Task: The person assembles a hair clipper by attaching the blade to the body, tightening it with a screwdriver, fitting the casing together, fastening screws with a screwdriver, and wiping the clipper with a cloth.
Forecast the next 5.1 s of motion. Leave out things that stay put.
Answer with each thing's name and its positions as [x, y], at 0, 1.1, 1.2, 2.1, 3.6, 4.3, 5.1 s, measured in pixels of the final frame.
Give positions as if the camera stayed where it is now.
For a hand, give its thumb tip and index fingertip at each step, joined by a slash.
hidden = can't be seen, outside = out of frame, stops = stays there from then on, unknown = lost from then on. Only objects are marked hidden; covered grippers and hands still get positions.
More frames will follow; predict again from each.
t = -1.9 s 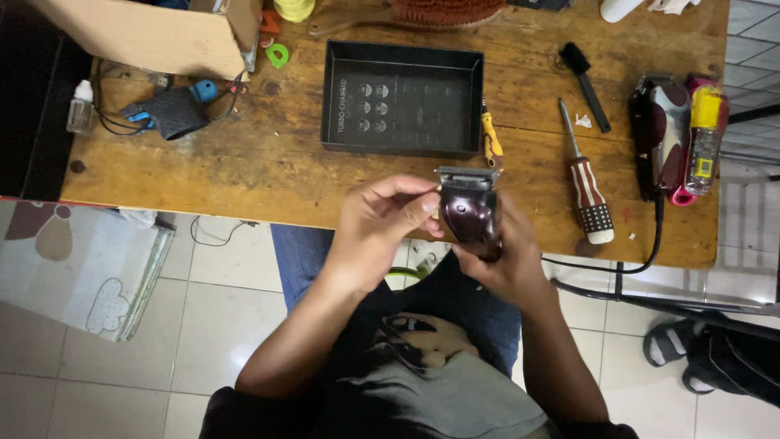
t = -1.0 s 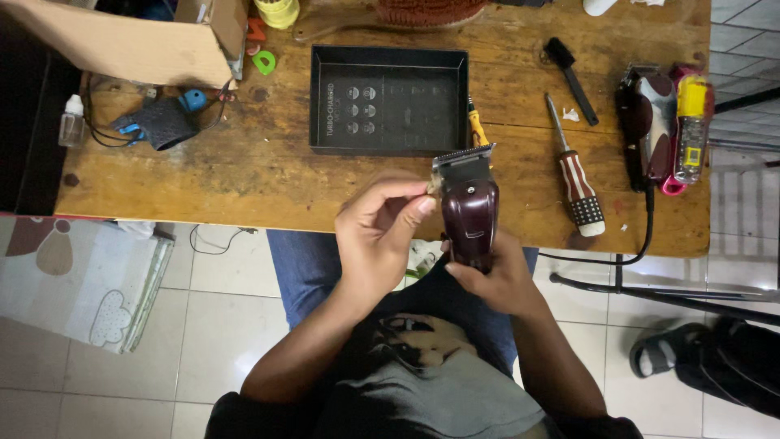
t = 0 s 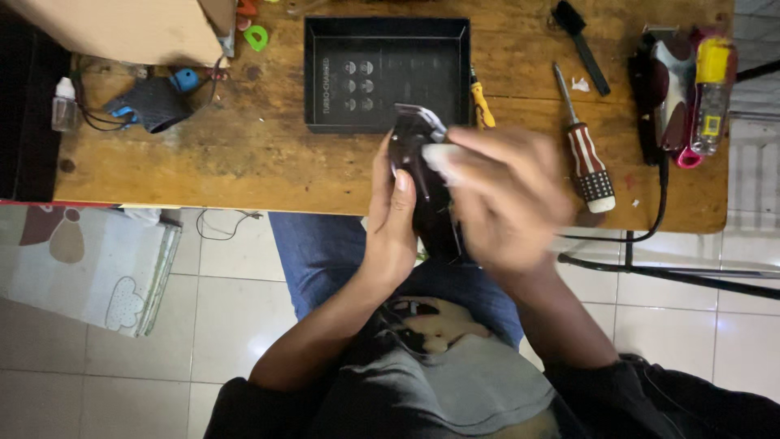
burgundy cordless hair clipper: [428, 185] [436, 226] [435, 229] [411, 198] [362, 204] [354, 199] [302, 191]
crumpled white tissue: [441, 161] [465, 148] [440, 153] [425, 155] [426, 219] [423, 234] [340, 240]
left hand: [392, 171]/[395, 134] [407, 189]/[449, 186] [408, 192]/[450, 190] [372, 167]/[409, 147] [321, 215]/[390, 158] [371, 209]/[351, 147] [259, 229]/[286, 167]
right hand: [462, 177]/[469, 150] [480, 177]/[469, 164] [474, 174]/[458, 162] [444, 178]/[437, 165] [447, 222]/[433, 216] [399, 262]/[407, 223] [362, 253]/[337, 242]

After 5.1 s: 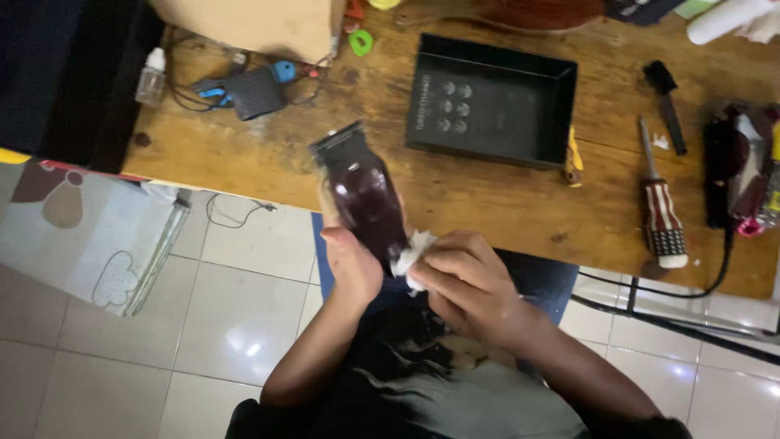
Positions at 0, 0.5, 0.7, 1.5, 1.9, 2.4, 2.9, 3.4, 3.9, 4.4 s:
burgundy cordless hair clipper: [366, 201] [418, 229] [420, 232] [435, 237] [436, 232] [400, 195] [355, 188] [446, 198] [522, 180] [582, 172]
crumpled white tissue: [414, 257] [441, 116] [437, 153] [552, 125] [484, 181] [412, 281] [428, 279] [457, 246] [483, 217] [518, 235]
left hand: [326, 235]/[345, 174] [370, 266]/[407, 184] [371, 266]/[413, 188] [404, 248]/[427, 192] [389, 245]/[435, 187] [340, 215]/[367, 168] [344, 193]/[362, 157] [443, 222]/[449, 153] [486, 235]/[482, 200] [496, 256]/[503, 247]
right hand: [431, 273]/[416, 260] [457, 161]/[437, 143] [469, 144]/[451, 133] [568, 88]/[542, 91] [474, 184]/[472, 164] [418, 281]/[408, 265] [432, 273]/[420, 264] [446, 271]/[452, 204] [488, 227]/[497, 184] [564, 210]/[543, 160]

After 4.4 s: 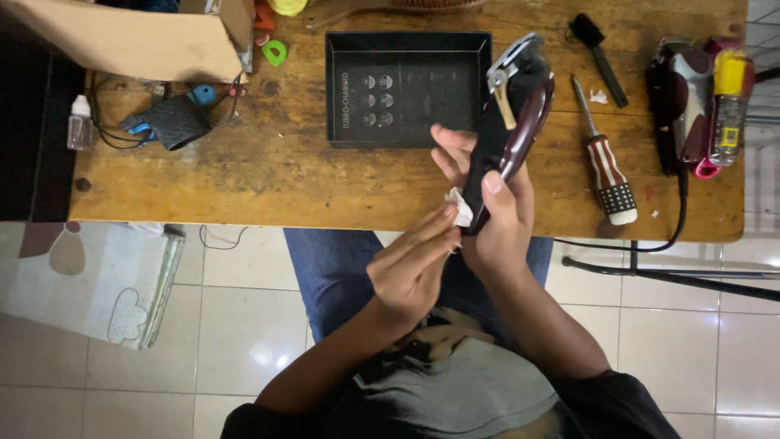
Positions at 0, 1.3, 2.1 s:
burgundy cordless hair clipper: [507, 132] [476, 155] [457, 199]
crumpled white tissue: [458, 207] [387, 164] [313, 140]
left hand: [445, 232]/[447, 222] [369, 180]/[363, 166] [462, 223]/[460, 163]
right hand: [488, 175]/[472, 126] [460, 197]/[472, 142] [447, 247]/[490, 167]

